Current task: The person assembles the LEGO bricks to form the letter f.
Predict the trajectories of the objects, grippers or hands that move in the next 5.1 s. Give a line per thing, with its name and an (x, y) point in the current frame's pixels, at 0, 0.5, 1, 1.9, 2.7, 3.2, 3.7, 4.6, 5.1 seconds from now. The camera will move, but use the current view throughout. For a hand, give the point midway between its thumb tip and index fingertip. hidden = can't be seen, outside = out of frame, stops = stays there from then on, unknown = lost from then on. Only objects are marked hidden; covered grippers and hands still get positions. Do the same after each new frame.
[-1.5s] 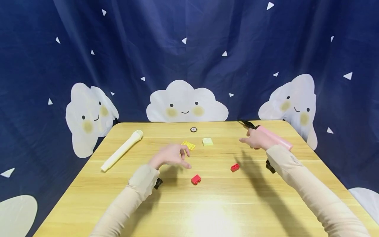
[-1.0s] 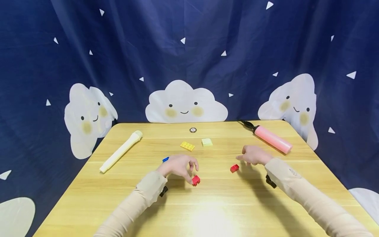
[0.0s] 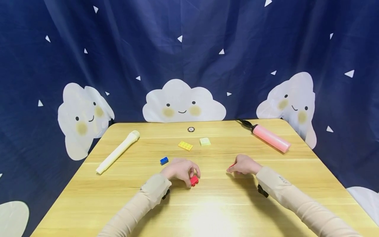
tall red LEGO brick: (194, 180) (197, 181) (200, 178) (204, 175) stops
small red LEGO brick: (233, 166) (233, 165) (231, 165) (231, 165) (231, 165) (225, 166) (211, 172) (208, 172) (207, 172)
left hand: (193, 184) (195, 184) (199, 181) (203, 179) stops
right hand: (230, 173) (229, 172) (229, 171) (229, 171) (229, 171) (222, 172) (209, 177) (205, 178) (205, 178)

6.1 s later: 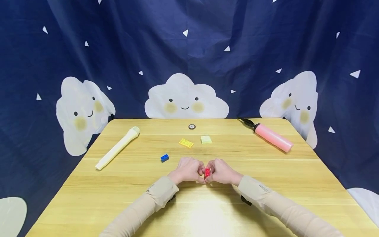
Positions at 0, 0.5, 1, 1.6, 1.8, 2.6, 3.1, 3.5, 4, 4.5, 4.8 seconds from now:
yellow LEGO plate: (187, 143) (187, 143) (187, 143) (187, 143) (187, 143) (187, 143) (187, 144) (188, 145) (194, 145) (204, 152) (206, 157)
left hand: (203, 180) (203, 179) (200, 176) (190, 158) (187, 150) (183, 143) (182, 146) (183, 148) (190, 148) (199, 155) (201, 160)

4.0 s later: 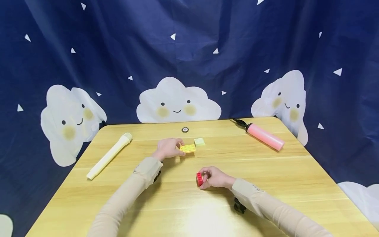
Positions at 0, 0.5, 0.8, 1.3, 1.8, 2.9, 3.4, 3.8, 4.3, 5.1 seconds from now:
yellow LEGO plate: (187, 148) (196, 155) (199, 160) (200, 167) (201, 171) (201, 174) stops
left hand: (183, 151) (192, 158) (194, 163) (195, 171) (196, 175) (196, 178) (197, 179) (197, 179) (197, 179) (200, 178)

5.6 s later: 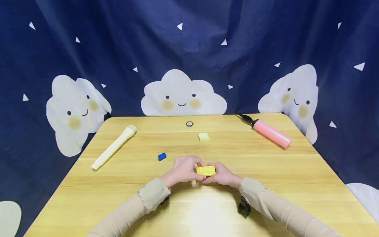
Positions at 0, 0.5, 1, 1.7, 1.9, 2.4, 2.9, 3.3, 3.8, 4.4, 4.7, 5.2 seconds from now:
blue LEGO brick: (162, 157) (162, 157) (162, 157) (163, 157) (164, 156) (178, 158) (198, 167) (203, 168) stops
left hand: (204, 174) (188, 161) (156, 155) (160, 158) (162, 159) (177, 161) (196, 170) (201, 172) stops

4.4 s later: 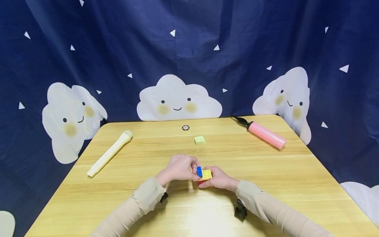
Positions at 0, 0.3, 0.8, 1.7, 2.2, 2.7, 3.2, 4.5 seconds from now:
right hand: (197, 183) (197, 184) (198, 184) (197, 183) (198, 184) (198, 183) (198, 184) (210, 177)

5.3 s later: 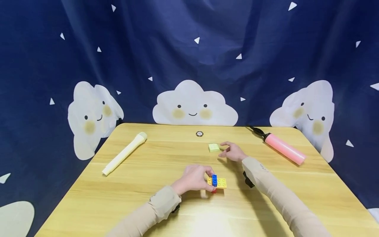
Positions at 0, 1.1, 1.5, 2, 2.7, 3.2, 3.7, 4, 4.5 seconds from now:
pale green square LEGO brick: (214, 147) (213, 148) (215, 150) (217, 153) (221, 164) (220, 171) (221, 174) stops
right hand: (219, 151) (214, 150) (216, 152) (218, 155) (221, 167) (220, 173) (221, 176) stops

